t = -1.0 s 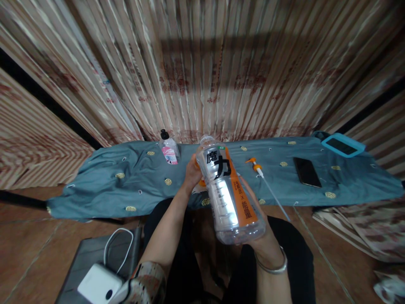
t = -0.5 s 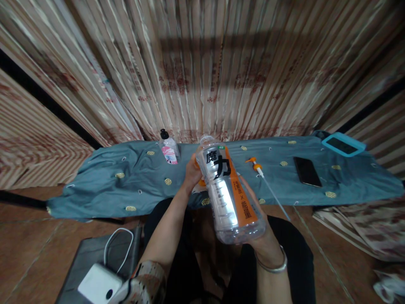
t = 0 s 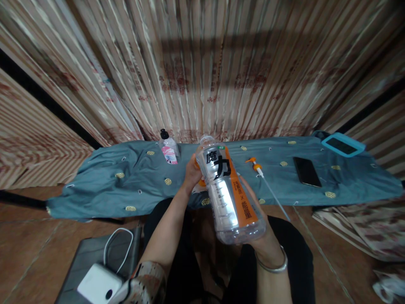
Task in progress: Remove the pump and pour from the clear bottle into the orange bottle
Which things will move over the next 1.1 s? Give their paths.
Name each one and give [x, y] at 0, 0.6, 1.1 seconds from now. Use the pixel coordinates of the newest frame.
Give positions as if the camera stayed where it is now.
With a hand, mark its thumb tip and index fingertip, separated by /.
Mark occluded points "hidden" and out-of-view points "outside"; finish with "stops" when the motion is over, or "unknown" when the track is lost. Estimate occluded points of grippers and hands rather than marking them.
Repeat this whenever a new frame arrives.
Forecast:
right hand: [242, 198]/[234, 179] [241, 200]/[238, 180] [234, 217]/[240, 179]

